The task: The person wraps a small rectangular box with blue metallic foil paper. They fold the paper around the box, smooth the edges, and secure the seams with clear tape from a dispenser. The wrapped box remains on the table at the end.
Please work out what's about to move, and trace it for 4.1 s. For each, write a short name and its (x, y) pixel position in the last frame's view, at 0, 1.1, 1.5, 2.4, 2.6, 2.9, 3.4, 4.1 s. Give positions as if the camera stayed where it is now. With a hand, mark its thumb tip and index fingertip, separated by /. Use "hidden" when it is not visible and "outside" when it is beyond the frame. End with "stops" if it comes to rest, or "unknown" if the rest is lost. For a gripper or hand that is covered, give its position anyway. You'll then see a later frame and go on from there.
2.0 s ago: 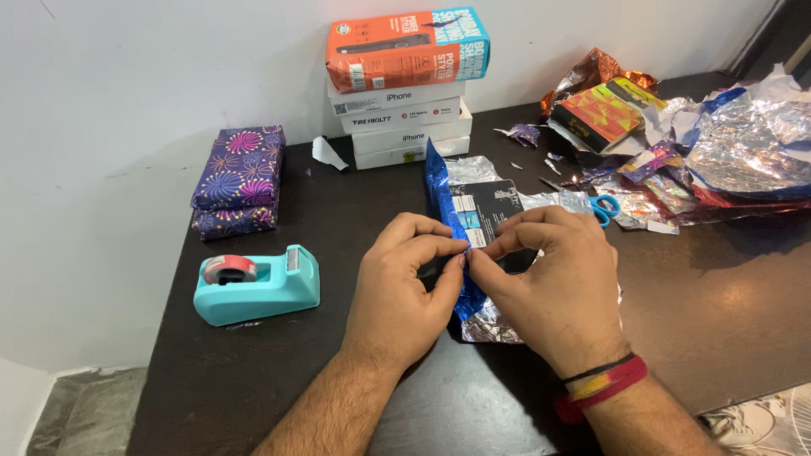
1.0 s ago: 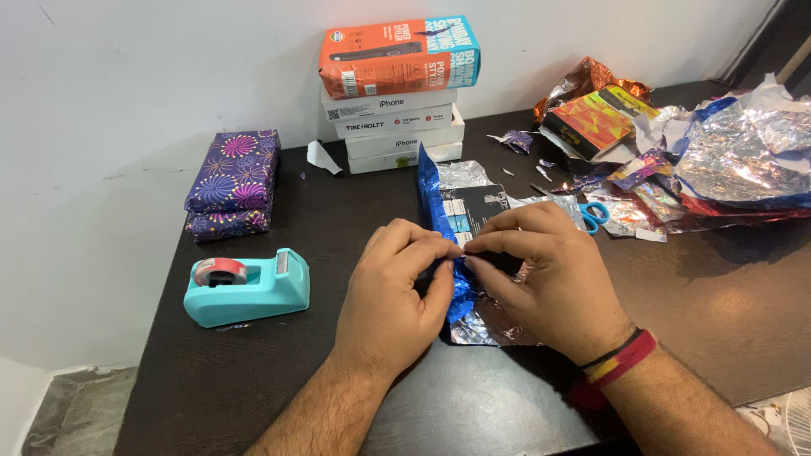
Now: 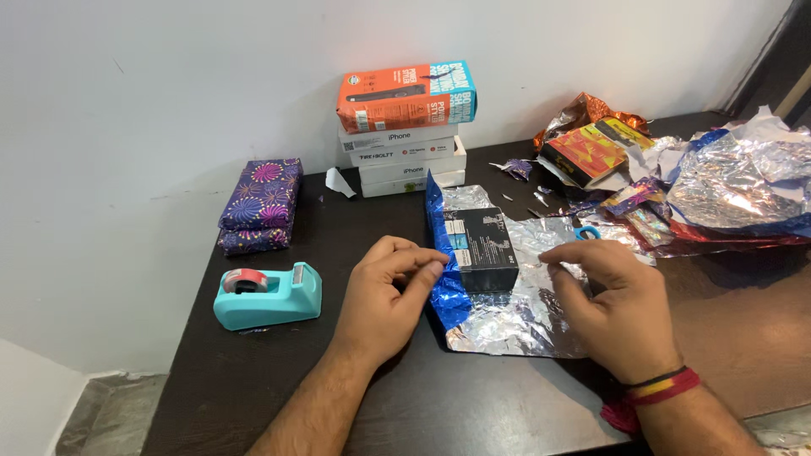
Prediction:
small black box: (480, 248) (479, 246) (478, 244) (469, 236) (469, 233) (471, 234) (477, 243) (480, 254)
blue metallic foil sheet: (488, 276) (489, 281) (489, 278) (485, 275) (485, 273) (487, 274) (495, 277) (493, 293)
left hand: (437, 270)/(445, 258) (455, 293)/(448, 264) (460, 287)/(444, 265) (460, 266)/(450, 272) (458, 266)/(454, 258) (460, 268)/(461, 259) (462, 271)/(462, 259) (464, 279)/(461, 267)
right hand: (555, 273)/(547, 256) (516, 287)/(502, 265) (495, 304)/(502, 265) (476, 257)/(499, 247) (478, 257)/(495, 250) (498, 279)/(499, 264) (487, 363)/(486, 331) (490, 363)/(487, 340)

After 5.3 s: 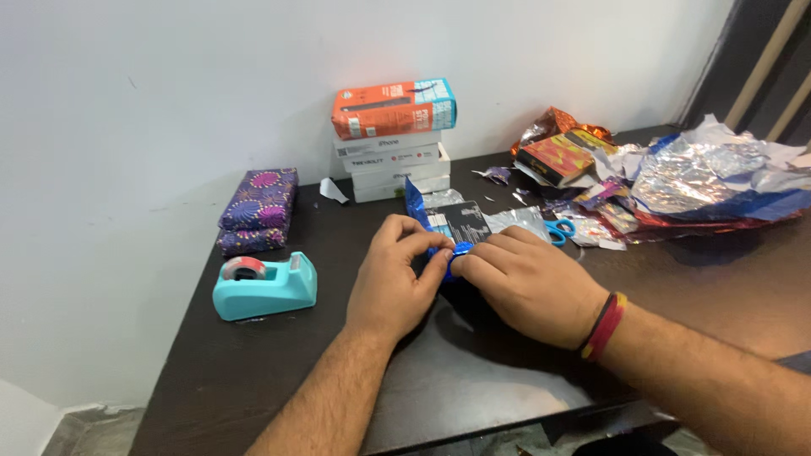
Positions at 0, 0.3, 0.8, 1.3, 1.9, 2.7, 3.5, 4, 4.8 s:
blue metallic foil sheet: (464, 247) (449, 238) (472, 243) (486, 231) (491, 228) (491, 226) (493, 226) (494, 226) (435, 225)
left hand: (448, 255)/(445, 243) (446, 263)/(447, 242) (452, 257)/(442, 248) (452, 245)/(444, 249) (454, 242)/(445, 247) (446, 241)/(457, 240) (448, 240)/(458, 237) (446, 239)/(457, 240) (404, 236)/(401, 211)
right hand: (482, 285)/(463, 268) (471, 253)/(463, 234) (500, 260)/(482, 226) (512, 210)/(517, 202) (520, 231)/(519, 201) (529, 211)/(527, 199) (526, 221)/(523, 191) (555, 197)/(555, 181) (447, 234)/(461, 236)

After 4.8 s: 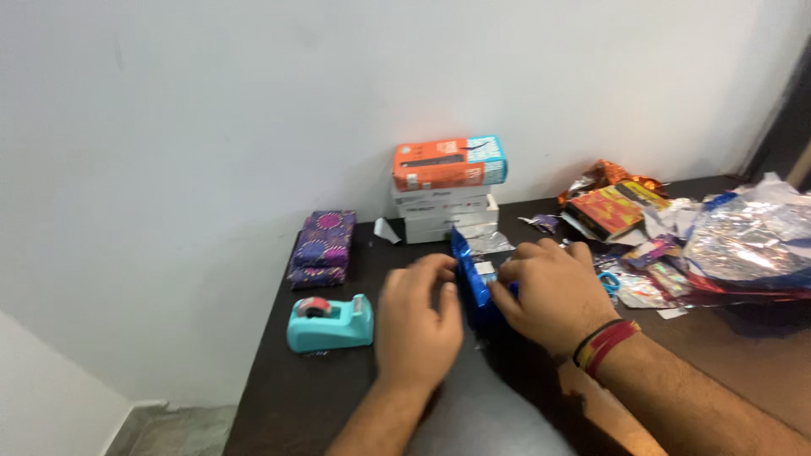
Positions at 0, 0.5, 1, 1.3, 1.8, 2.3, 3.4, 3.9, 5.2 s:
blue metallic foil sheet: (482, 281) (470, 293) (506, 276) (506, 276) (506, 276) (506, 276) (506, 276) (530, 302) (526, 307)
piece of clear tape: hidden hidden hidden hidden (339, 284) (363, 291) (518, 215) (590, 216) hidden
left hand: (452, 287)/(451, 265) (310, 276)/(303, 267) (316, 269)/(321, 263) (315, 270)/(324, 266) (320, 272)/(325, 265) (339, 276)/(332, 271) (353, 279)/(347, 258) (518, 375)/(508, 337) (428, 222)/(443, 200)
right hand: (491, 286)/(505, 287) (442, 253)/(467, 251) (345, 284)/(350, 292) (349, 287)/(353, 293) (342, 285)/(355, 290) (366, 284)/(369, 267) (545, 219)/(532, 212) (629, 221)/(591, 215) (681, 225)/(631, 216)

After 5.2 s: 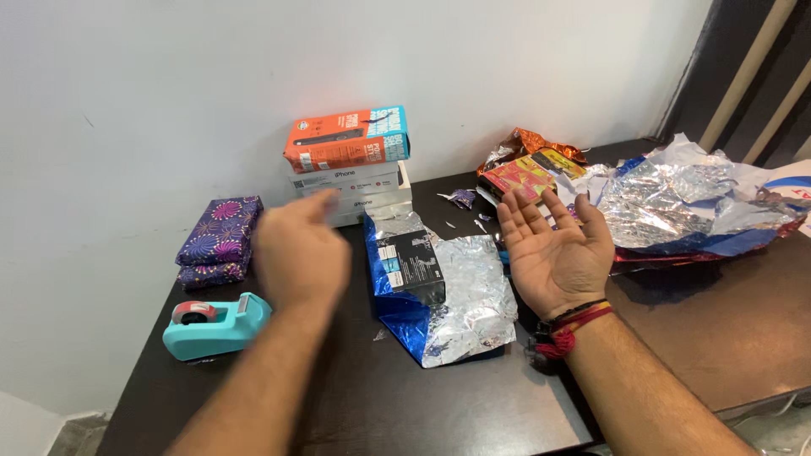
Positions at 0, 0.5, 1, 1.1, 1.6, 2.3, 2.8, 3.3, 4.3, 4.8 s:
blue metallic foil sheet: (440, 298) (440, 298) (437, 307) (433, 304) (436, 309) (427, 302) (422, 295) (428, 286) (441, 273) (438, 274)
piece of clear tape: hidden hidden (449, 239) (448, 234) (449, 228) (410, 257) (425, 227) (453, 209) (495, 188) (499, 188)
left hand: (317, 216)/(333, 190) (322, 234)/(332, 208) (390, 321)/(391, 308) (397, 335)/(398, 327) (421, 372)/(415, 353) (402, 316)/(402, 310) (376, 305)/(387, 292) (402, 298)/(388, 304) (406, 284)/(393, 290) (399, 282)/(393, 264)
right hand: (582, 195)/(542, 189) (549, 196)/(529, 182) (455, 273)/(457, 222) (453, 274)/(456, 223) (454, 274)/(455, 222) (423, 334)/(409, 253) (426, 302)/(426, 229) (443, 295)/(454, 205) (476, 259)/(494, 182) (473, 254)/(498, 182)

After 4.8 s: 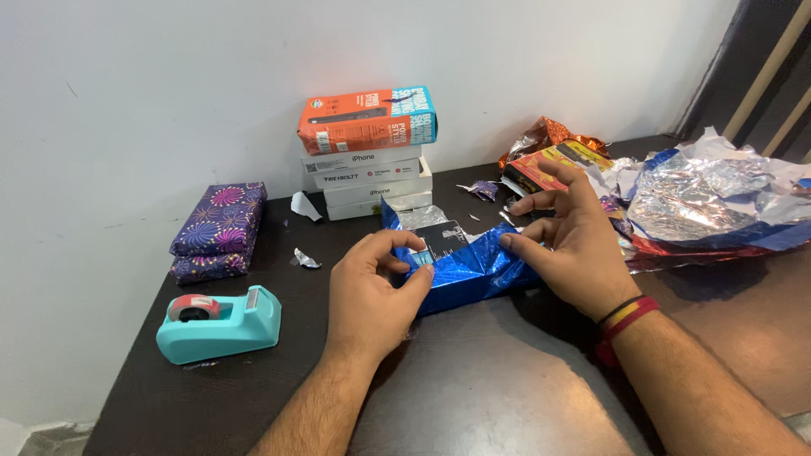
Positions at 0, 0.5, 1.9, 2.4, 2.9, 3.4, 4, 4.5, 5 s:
small black box: (438, 244) (434, 243) (425, 242) (422, 244) (419, 240) (432, 242) (439, 237) (413, 238) (415, 243)
blue metallic foil sheet: (464, 263) (453, 271) (464, 259) (462, 268) (461, 261) (463, 253) (473, 252) (449, 258) (451, 260)
piece of clear tape: (540, 168) (433, 162) (425, 248) (427, 258) (427, 260) hidden hidden hidden hidden
left hand: (430, 270)/(423, 251) (427, 269)/(412, 251) (434, 271)/(420, 239) (437, 277)/(419, 244) (437, 273)/(414, 244) (436, 276)/(425, 254) (449, 283)/(432, 256) (421, 271)/(401, 266) (423, 266)/(401, 266)
right hand: (508, 241)/(537, 163) (446, 262)/(435, 158) (444, 233)/(414, 197) (423, 265)/(412, 215) (439, 266)/(419, 210) (461, 221)/(467, 179) (514, 228)/(518, 201) (500, 251)/(493, 196) (497, 276)/(487, 200)

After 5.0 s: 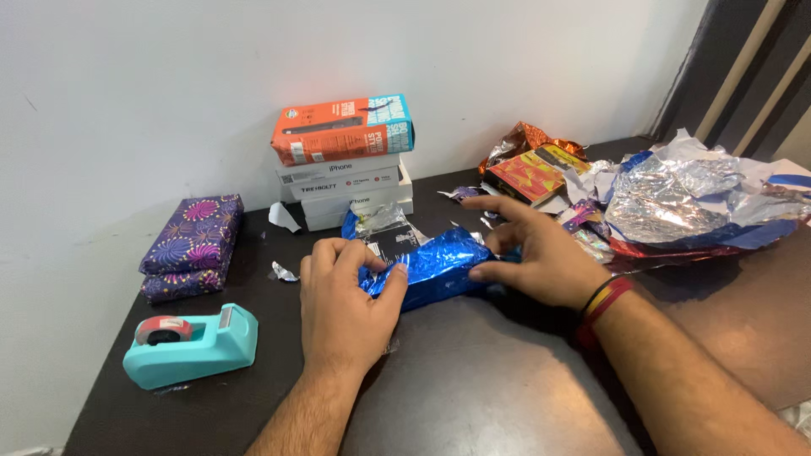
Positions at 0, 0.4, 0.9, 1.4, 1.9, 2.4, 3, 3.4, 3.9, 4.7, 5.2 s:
small black box: (393, 247) (406, 252) (393, 246) (411, 255) (406, 249) (405, 249) (406, 255) (408, 253) stops
blue metallic foil sheet: (428, 263) (429, 277) (411, 288) (420, 290) (404, 298) (404, 302) (408, 292) (409, 289) (388, 262) stops
left hand: (401, 270)/(379, 271) (381, 268)/(384, 248) (388, 275)/(360, 251) (388, 279)/(377, 235) (373, 270)/(383, 235) (358, 290)/(383, 242) (388, 305)/(381, 224) (388, 308)/(377, 222) (368, 302)/(360, 207) (167, 282)/(182, 277) (180, 285)/(192, 288)
right hand: (475, 279)/(465, 202) (466, 254)/(458, 210) (430, 271)/(410, 254) (483, 223)/(500, 236) (408, 288)/(384, 260) (413, 278)/(396, 273) (417, 287)/(412, 242) (408, 293)/(399, 223) (444, 240)/(445, 220) (229, 293)/(227, 285) (221, 290)/(229, 294)

